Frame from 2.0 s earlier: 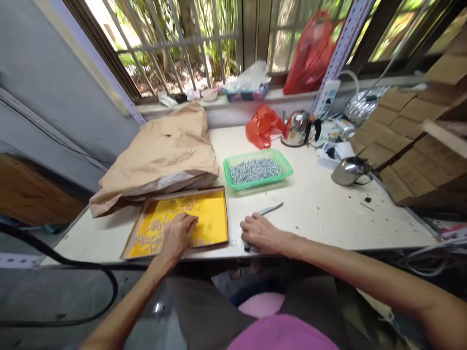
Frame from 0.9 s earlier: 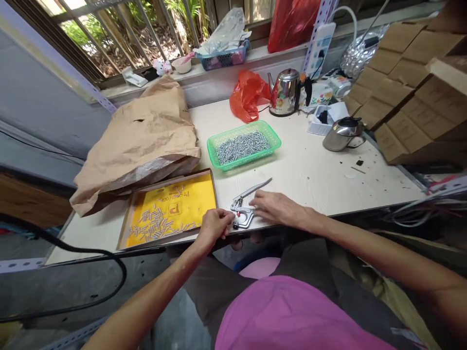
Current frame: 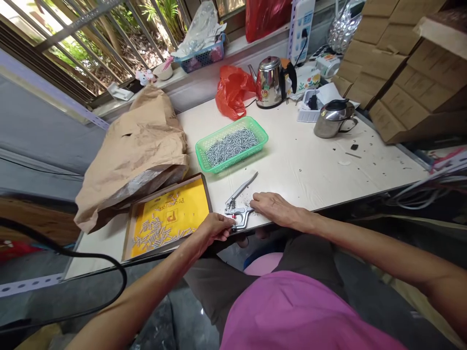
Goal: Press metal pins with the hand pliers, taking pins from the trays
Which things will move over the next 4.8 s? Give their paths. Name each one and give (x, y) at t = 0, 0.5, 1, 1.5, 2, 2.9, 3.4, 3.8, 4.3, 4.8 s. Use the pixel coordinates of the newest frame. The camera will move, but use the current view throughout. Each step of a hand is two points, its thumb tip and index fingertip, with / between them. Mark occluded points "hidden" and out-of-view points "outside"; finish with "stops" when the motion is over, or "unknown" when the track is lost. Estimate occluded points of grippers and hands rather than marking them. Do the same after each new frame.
silver hand press pliers: (240, 206) (240, 207) (240, 208) (240, 209) (241, 208) (250, 202) (244, 198) (231, 207) (215, 218) (215, 218)
left hand: (242, 221)/(233, 227) (241, 222)/(234, 227) (240, 221)/(231, 230) (240, 221)/(233, 228) (236, 221)/(232, 230) (254, 206)/(250, 201) (252, 205)/(253, 196) (262, 215)/(264, 207) (177, 226)/(182, 222) unknown
right hand: (258, 218)/(256, 212) (255, 212)/(244, 186) (256, 212)/(248, 192) (255, 212)/(249, 192) (257, 210)/(252, 196) (256, 203)/(257, 198) (255, 205)/(254, 191) (250, 181)/(251, 181) (228, 228)/(231, 230) (223, 159)/(220, 150)

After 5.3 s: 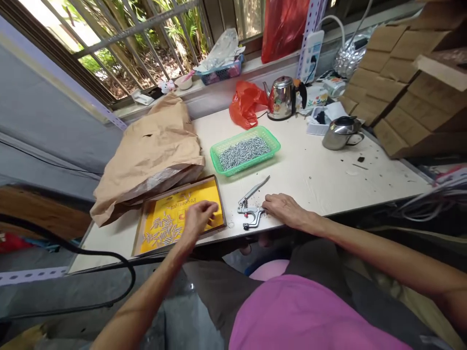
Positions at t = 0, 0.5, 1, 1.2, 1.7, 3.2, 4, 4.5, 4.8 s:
silver hand press pliers: (253, 207) (263, 205) (264, 206) (265, 206) (262, 206) (270, 204) (251, 210) (257, 214) (256, 209)
small metal pin: (217, 207) (255, 218) (255, 219) (255, 219) (254, 220) hidden hidden hidden hidden
left hand: (216, 206)/(216, 209) (257, 215)/(252, 226) (257, 219)/(253, 227) (256, 219)/(253, 227) (258, 220)/(252, 228) (275, 206)/(270, 204) (301, 231)/(292, 209) (299, 232)/(292, 212) (195, 201)/(199, 201)
right hand: (268, 210)/(269, 212) (274, 207)/(274, 209) (274, 208)/(273, 209) (272, 210)/(267, 197) (273, 210)/(263, 188) (272, 207)/(277, 204) (256, 210)/(255, 211) (230, 196)/(229, 197) (242, 142)/(240, 136)

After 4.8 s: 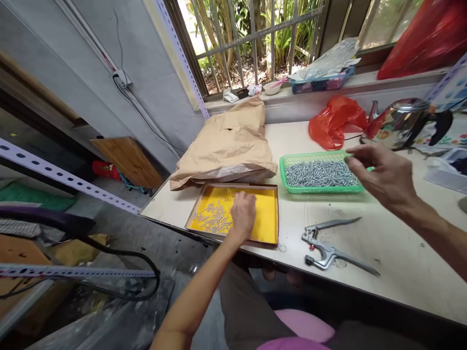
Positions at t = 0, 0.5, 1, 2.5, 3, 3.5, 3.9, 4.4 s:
silver hand press pliers: (326, 246) (326, 246) (326, 237) (327, 238) (326, 238) (342, 236) (344, 235) (325, 233)
left hand: (254, 200)/(257, 201) (243, 195)/(241, 198) (244, 199)/(246, 202) (324, 251)/(309, 253) (318, 246)/(308, 256) (340, 248)/(344, 228) (345, 239)/(339, 236) (369, 273)/(374, 257)
right hand: (349, 160)/(344, 152) (350, 240)/(337, 231) (358, 257)/(345, 250) (352, 261)/(343, 216) (352, 254)/(350, 231) (355, 257)/(351, 233) (351, 239)/(351, 237) (356, 221)/(353, 219)

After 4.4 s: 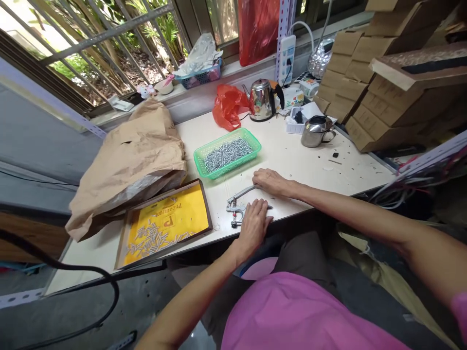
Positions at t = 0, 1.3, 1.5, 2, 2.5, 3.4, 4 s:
silver hand press pliers: (242, 204) (237, 206) (237, 204) (239, 198) (238, 213) (240, 207) (241, 206)
small metal pin: hidden hidden hidden hidden hidden (217, 214) (234, 219)
left hand: (269, 216)/(270, 204) (273, 227)/(273, 211) (270, 224)/(272, 214) (271, 223)/(270, 212) (181, 203)/(184, 201) (216, 210)/(215, 212) (238, 217)/(234, 222)
right hand: (257, 184)/(257, 184) (232, 222)/(228, 231) (234, 221)/(234, 227) (215, 217)/(213, 220) (231, 176)/(224, 171) (254, 209)/(252, 208) (255, 209)/(251, 206)

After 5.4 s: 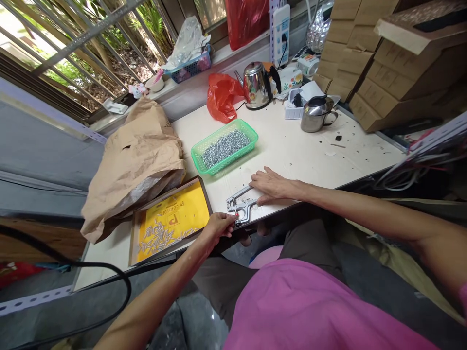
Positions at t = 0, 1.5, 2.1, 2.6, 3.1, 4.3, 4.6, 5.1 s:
silver hand press pliers: (242, 202) (242, 201) (239, 203) (236, 211) (239, 206) (241, 204) (240, 204) (247, 198)
small metal pin: hidden hidden hidden hidden (184, 202) (236, 217) (235, 218) hidden
left hand: (239, 215)/(234, 225) (272, 213)/(271, 200) (278, 237)/(275, 222) (168, 203)/(170, 207) (197, 198)/(196, 201) (239, 217)/(232, 225) (240, 216)/(233, 225) (249, 207)/(247, 194)
right hand: (258, 203)/(255, 191) (258, 181)/(258, 180) (230, 224)/(235, 223) (209, 152)/(208, 149) (256, 208)/(256, 206) (259, 210)/(247, 186) (258, 208)/(248, 185) (257, 205)/(254, 192)

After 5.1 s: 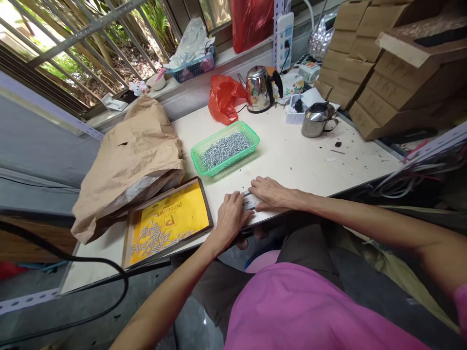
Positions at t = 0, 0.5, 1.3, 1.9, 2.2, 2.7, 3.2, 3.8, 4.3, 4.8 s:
silver hand press pliers: (247, 201) (251, 197) (230, 211) (222, 220) (222, 220) (230, 210) (237, 207) stops
small metal pin: hidden hidden hidden hidden hidden (208, 219) (232, 219) stops
left hand: (248, 210)/(246, 197) (251, 202)/(250, 198) (270, 221)/(264, 207) (152, 229)/(156, 223) (151, 226)/(158, 223) (206, 216)/(207, 219) (234, 217)/(226, 230) (236, 221)/(228, 230) (234, 221)/(228, 231) (233, 222)/(229, 229)
right hand: (257, 208)/(254, 195) (254, 199)/(256, 197) (245, 184)/(241, 185) (226, 225)/(227, 228) (217, 165)/(216, 165) (248, 207)/(247, 205) (256, 210)/(257, 211) (257, 210)/(259, 212) (253, 213)/(246, 190) (253, 211)/(247, 192)

